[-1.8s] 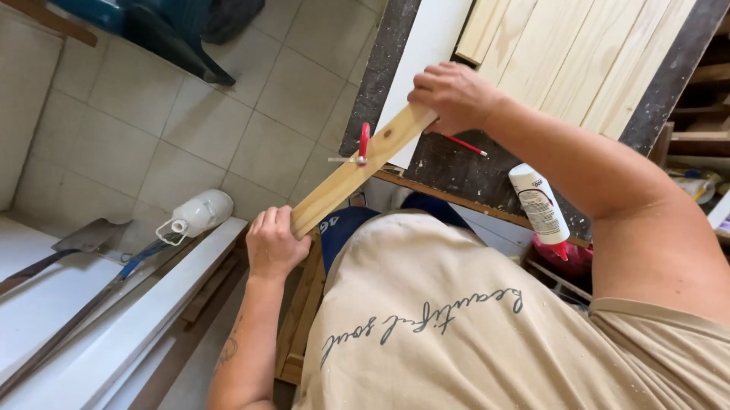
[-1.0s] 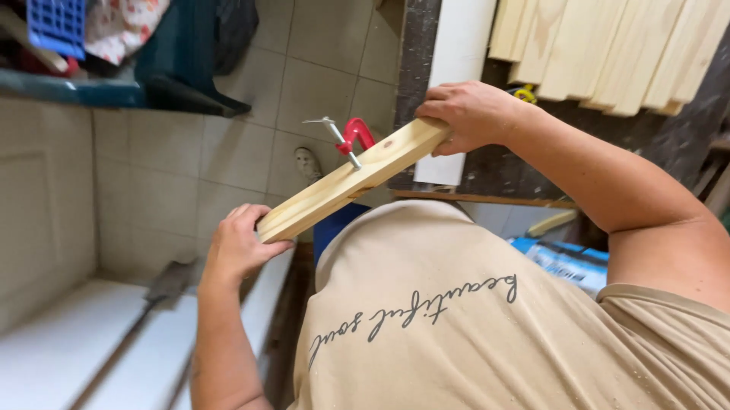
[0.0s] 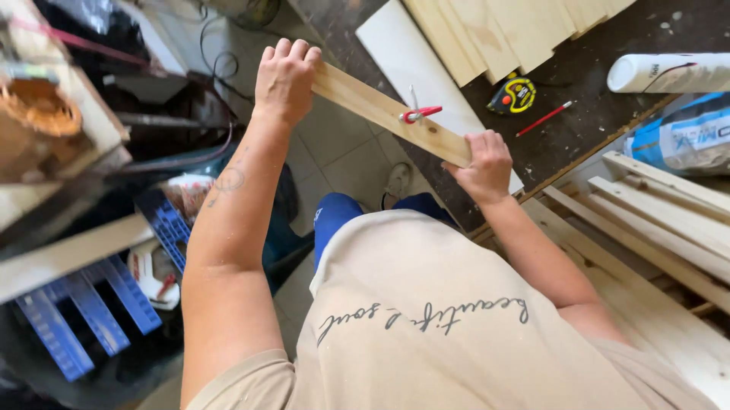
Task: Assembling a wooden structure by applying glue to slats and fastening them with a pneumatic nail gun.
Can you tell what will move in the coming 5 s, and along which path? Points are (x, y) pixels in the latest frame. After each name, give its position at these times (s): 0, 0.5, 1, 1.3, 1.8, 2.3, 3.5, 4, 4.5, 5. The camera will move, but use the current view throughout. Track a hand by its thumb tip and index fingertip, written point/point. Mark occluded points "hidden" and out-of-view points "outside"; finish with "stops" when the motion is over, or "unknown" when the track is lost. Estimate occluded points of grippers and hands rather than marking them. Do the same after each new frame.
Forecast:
wooden slats with red C-clamp: (390, 115) (408, 77) (417, 83) (431, 85) (431, 85) (431, 85) (431, 85) (431, 85) (431, 85) (420, 98)
gray pneumatic nail gun: hidden outside outside outside outside outside outside outside (214, 42) (285, 35)
left hand: (300, 80)/(313, 55) outside (319, 59)/(320, 17) (248, 86)/(243, 84) outside outside (147, 108)/(75, 76) (149, 87)/(136, 26) (230, 88)/(223, 83) (289, 71)/(281, 92)
right hand: (437, 161)/(467, 139) (446, 144)/(464, 125) (433, 146)/(465, 128) (457, 117)/(470, 107) (420, 8)/outside outside outside outside (373, 134)/(383, 119) (444, 163)/(468, 135)

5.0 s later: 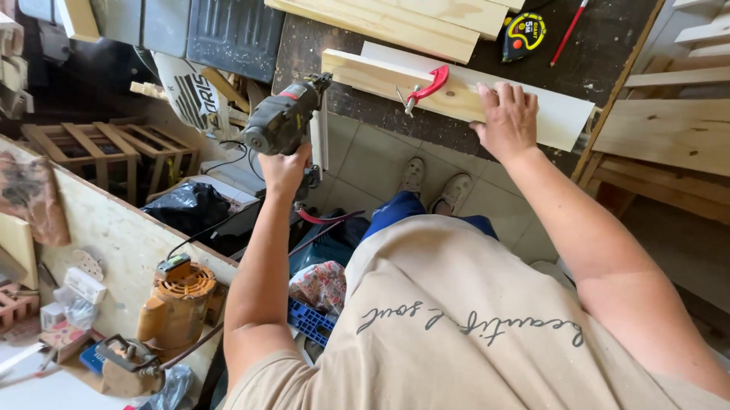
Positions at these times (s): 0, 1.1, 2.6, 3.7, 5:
wooden slats with red C-clamp: (420, 89) (420, 91) (424, 88) (426, 85) (505, 45)
gray pneumatic nail gun: (287, 120) (297, 117) (449, 163) (473, 198) (426, 222)
left hand: (305, 142)/(307, 161) (310, 142)/(309, 152) (444, 183)/(441, 199) (461, 202)/(451, 200) (422, 218)/(409, 216)
right hand: (479, 126)/(482, 87) (490, 127)/(481, 91) (511, 147)/(513, 102) (495, 146)/(510, 92) (593, 76)/(558, 127)

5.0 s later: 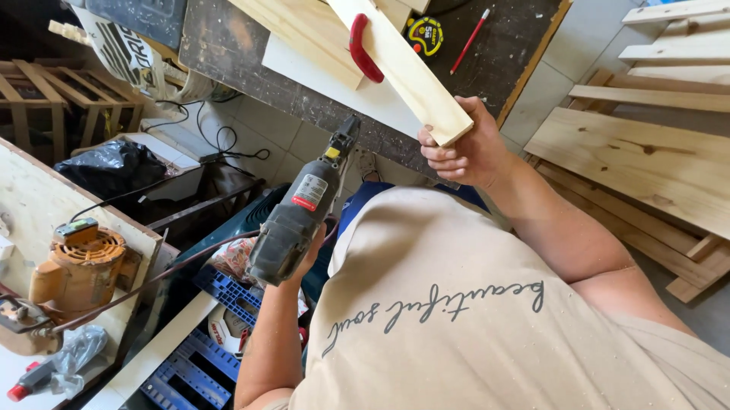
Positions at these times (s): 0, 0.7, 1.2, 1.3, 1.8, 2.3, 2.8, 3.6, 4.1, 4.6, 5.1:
wooden slats with red C-clamp: (388, 51) (408, 36) (412, 51) (413, 45) (409, 45) (395, 36) (386, 37) (390, 44) outside outside (62, 63)
gray pneumatic nail gun: (299, 216) (330, 91) (338, 58) (317, 43) (305, 12) outside outside outside outside outside outside
left hand: (307, 210)/(297, 207) (341, 143)/(331, 164) (345, 114)/(326, 132) (332, 105)/(312, 126) (305, 66)/(298, 81) (265, 9)/(262, 15) outside outside (222, 28)/outside outside (65, 135)/(49, 99)
right hand: (461, 96)/(430, 140) (437, 123)/(453, 142) (431, 127)/(448, 142) (439, 125)/(454, 139) (446, 123)/(444, 129) (452, 116)/(455, 126) (460, 123)/(460, 127) (484, 125)/(474, 119) (455, 121)/(437, 115) (411, 52)/(398, 28) (278, 33)/(263, 2)

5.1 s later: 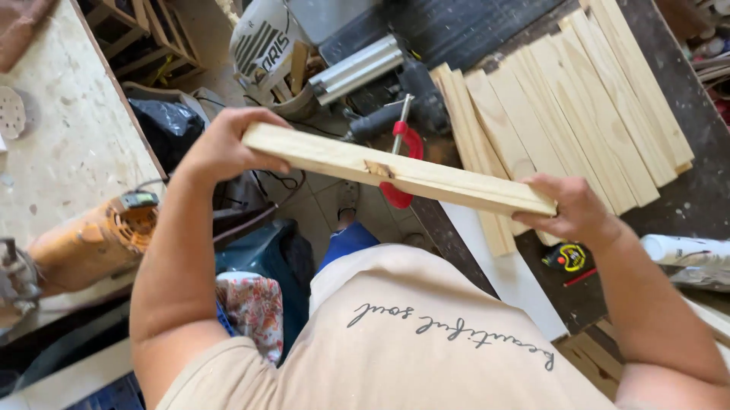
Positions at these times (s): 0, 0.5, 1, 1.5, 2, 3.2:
wooden slats with red C-clamp: (397, 171) outside outside outside hidden hidden
left hand: (282, 171)/(289, 133) outside outside (298, 80)/(281, 64) (209, 217)/(181, 206) (386, 123)/(387, 114)
right hand: (517, 219)/(517, 191) (416, 56)/(417, 36) (419, 189)/(419, 190) (411, 169)/(410, 169) (377, 171)/(375, 167) (447, 310)/(446, 306)

